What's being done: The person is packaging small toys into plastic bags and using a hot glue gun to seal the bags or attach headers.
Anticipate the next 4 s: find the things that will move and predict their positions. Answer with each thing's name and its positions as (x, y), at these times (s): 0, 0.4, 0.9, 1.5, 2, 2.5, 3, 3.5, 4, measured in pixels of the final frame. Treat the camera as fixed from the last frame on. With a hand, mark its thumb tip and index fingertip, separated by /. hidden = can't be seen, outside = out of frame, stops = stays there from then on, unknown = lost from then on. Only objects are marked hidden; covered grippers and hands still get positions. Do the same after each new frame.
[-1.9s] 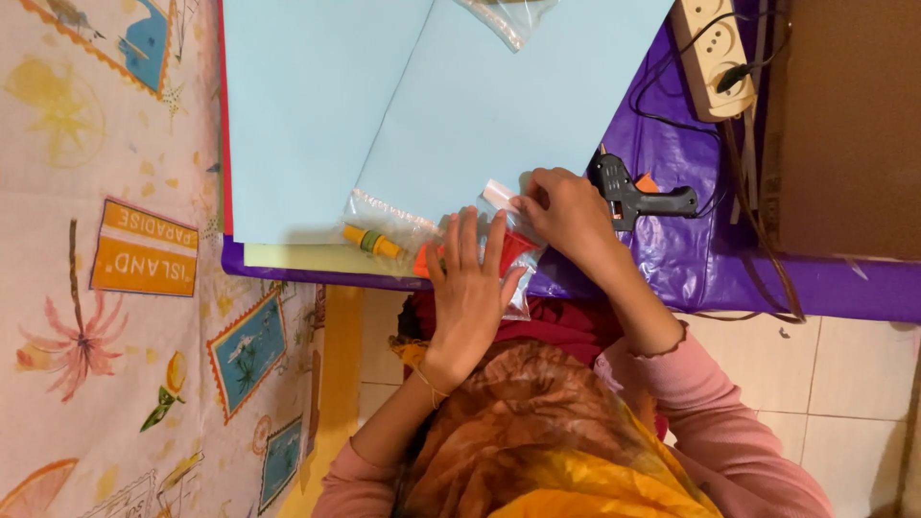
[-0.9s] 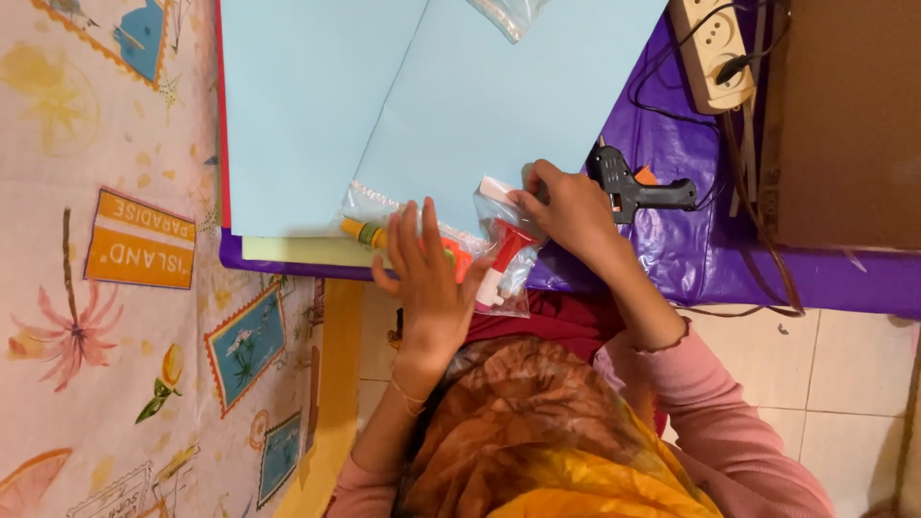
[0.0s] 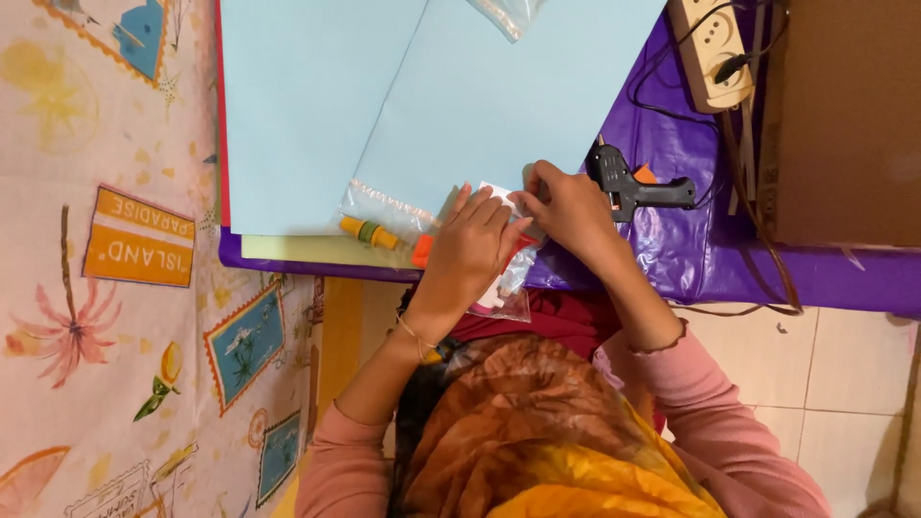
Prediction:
black hot glue gun: (626, 184) (626, 184) (626, 184) (626, 184) (626, 184) (618, 192) (660, 201) (771, 192) (694, 194)
left hand: (532, 224)/(511, 210) (526, 224)/(509, 218) (545, 246)/(508, 220) (546, 246)/(508, 205) (532, 272)/(508, 225) (532, 266)/(505, 218) stops
right hand: (519, 198)/(536, 200) (535, 208)/(537, 202) (531, 216)/(527, 210) (566, 227)/(527, 222) (570, 235)/(524, 224) (657, 228)/(637, 170) (664, 227)/(673, 190) (716, 216)/(735, 185) (679, 214)/(679, 187)

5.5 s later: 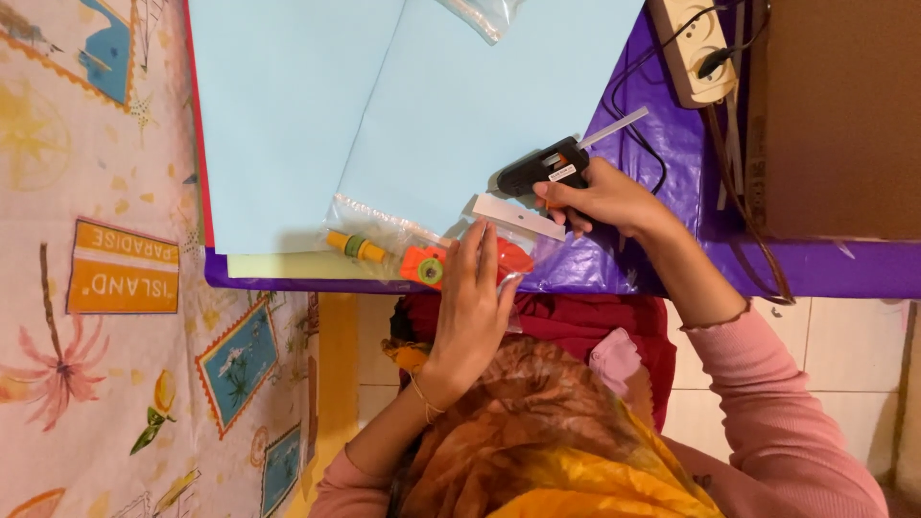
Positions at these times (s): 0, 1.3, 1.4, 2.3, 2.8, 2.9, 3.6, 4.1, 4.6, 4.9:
left hand: (522, 273)/(494, 222) (514, 273)/(486, 218) (513, 273)/(483, 216) (505, 282)/(479, 225) (506, 274)/(480, 214) (505, 275)/(480, 215) (507, 274)/(484, 210) (509, 270)/(488, 204) stops
right hand: (533, 187)/(556, 214) (526, 194)/(538, 210) stops

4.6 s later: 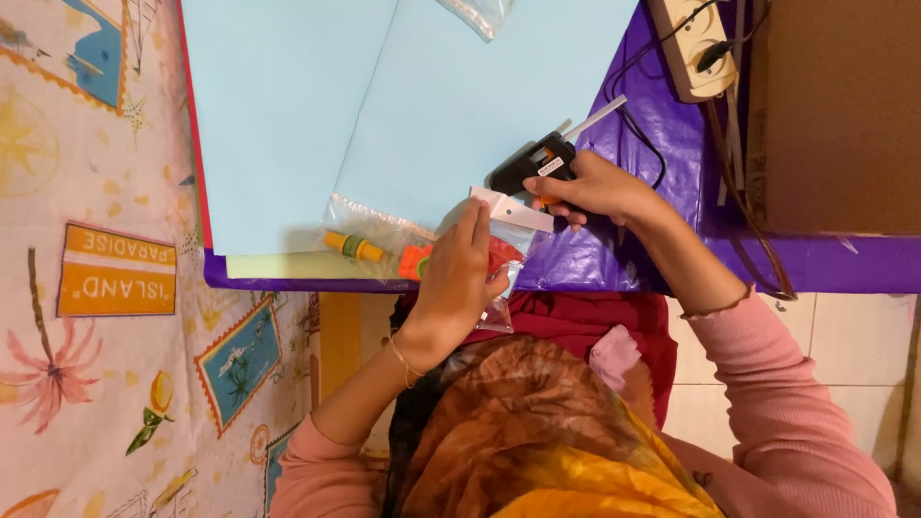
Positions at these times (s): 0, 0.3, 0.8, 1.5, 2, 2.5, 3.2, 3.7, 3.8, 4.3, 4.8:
left hand: (507, 267)/(486, 206) (508, 265)/(491, 204) (513, 263)/(494, 207) (515, 263)/(497, 206) (526, 270)/(495, 207) (528, 269)/(496, 205) (532, 266)/(490, 202) (550, 252)/(496, 199) (543, 259)/(498, 207) (523, 250)/(506, 208) (525, 251)/(507, 207)
right hand: (527, 187)/(538, 207) (528, 187)/(540, 208) (529, 189)/(538, 209) (533, 191)/(543, 209) (531, 191)/(540, 208) (533, 190)/(544, 209) (539, 187)/(551, 205) stops

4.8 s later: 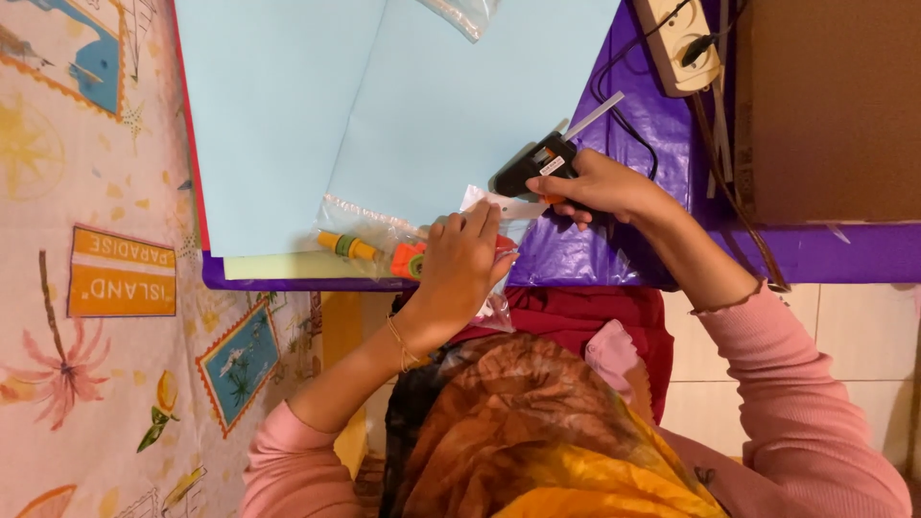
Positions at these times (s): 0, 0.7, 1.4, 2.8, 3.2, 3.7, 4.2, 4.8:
black hot glue gun: (541, 165) (545, 168) (548, 169) (554, 172) (559, 172) stops
left hand: (516, 253)/(497, 209) (518, 250)/(500, 209) (516, 249)/(500, 209) (520, 251)/(511, 206) (520, 250)/(515, 207) (520, 248)/(508, 211) stops
right hand: (532, 188)/(547, 206) (536, 189)/(553, 207) (541, 189)/(555, 211) (545, 193)/(558, 214) (549, 193)/(561, 215) stops

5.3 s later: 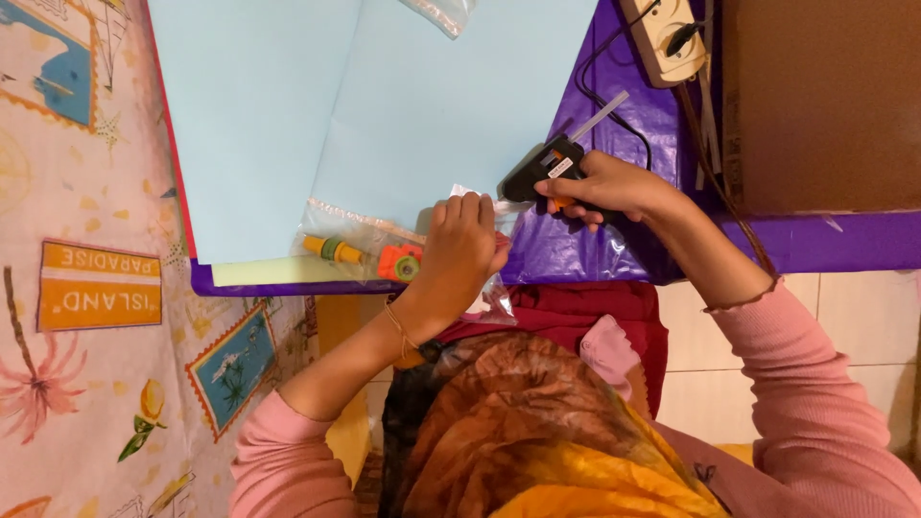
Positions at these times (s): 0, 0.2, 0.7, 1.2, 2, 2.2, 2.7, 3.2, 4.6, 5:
black hot glue gun: (550, 168) (550, 169) (551, 168) (558, 169) (564, 175) (565, 176) (571, 180) (613, 197) (580, 193) (560, 179)
clear bag with white header and red toy: (499, 246) (500, 247) (500, 247) (498, 243) (496, 246) (496, 245) (497, 252) (489, 255) (483, 234) (482, 232)
left hand: (507, 239)/(486, 202) (507, 238)/(486, 202) (502, 241)/(495, 204) (503, 241)/(499, 201) (531, 237)/(508, 204) (531, 234)/(504, 203) (530, 226)/(502, 198) (507, 212)/(494, 203) (519, 269)/(519, 208) (513, 287)/(520, 216)
right hand: (540, 190)/(553, 213) (541, 190)/(553, 213) (544, 189)/(555, 212) (548, 189)/(560, 211) (554, 193)/(564, 218) (554, 194)/(564, 219) (557, 200)/(568, 220) (594, 216)/(601, 206) (557, 206)/(572, 193) (532, 202)/(541, 197)

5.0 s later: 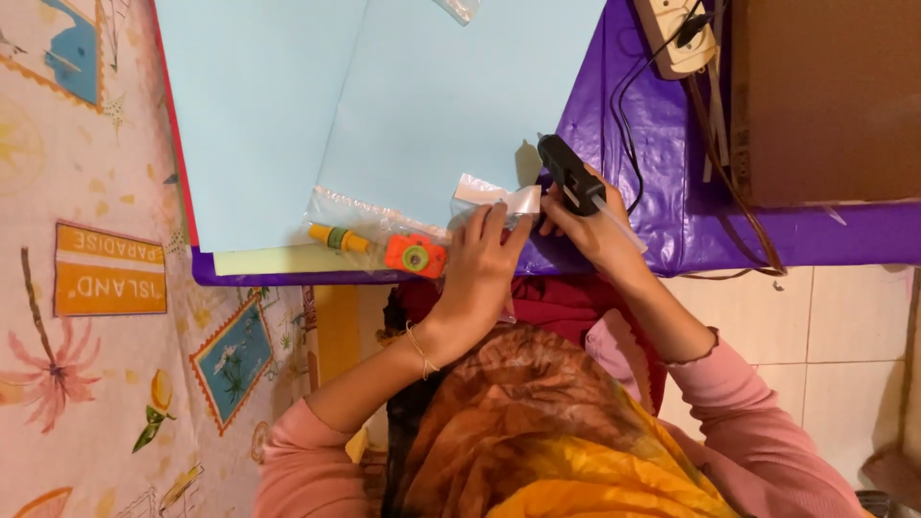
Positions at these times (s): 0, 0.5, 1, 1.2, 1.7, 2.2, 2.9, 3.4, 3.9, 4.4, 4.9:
black hot glue gun: (571, 176) (556, 181) (568, 187) (583, 186) (596, 188) (601, 178) (592, 188) (577, 186) stops
left hand: (519, 284)/(528, 212) (519, 231)/(525, 212) (542, 228)/(526, 210) (541, 231)/(523, 208) (538, 229)/(521, 212) (538, 240)/(534, 209) (525, 238)/(523, 208) (526, 234)/(523, 206) (528, 232)/(524, 205) (528, 227)/(521, 206) (524, 224)/(518, 206)
right hand: (542, 198)/(551, 193) (532, 209)/(548, 193) (543, 207)/(550, 196) (556, 195)/(556, 196) (573, 206)/(585, 227) (588, 195)/(588, 202) (578, 209)/(582, 217) (564, 207)/(572, 224) (565, 208)/(579, 226) stops

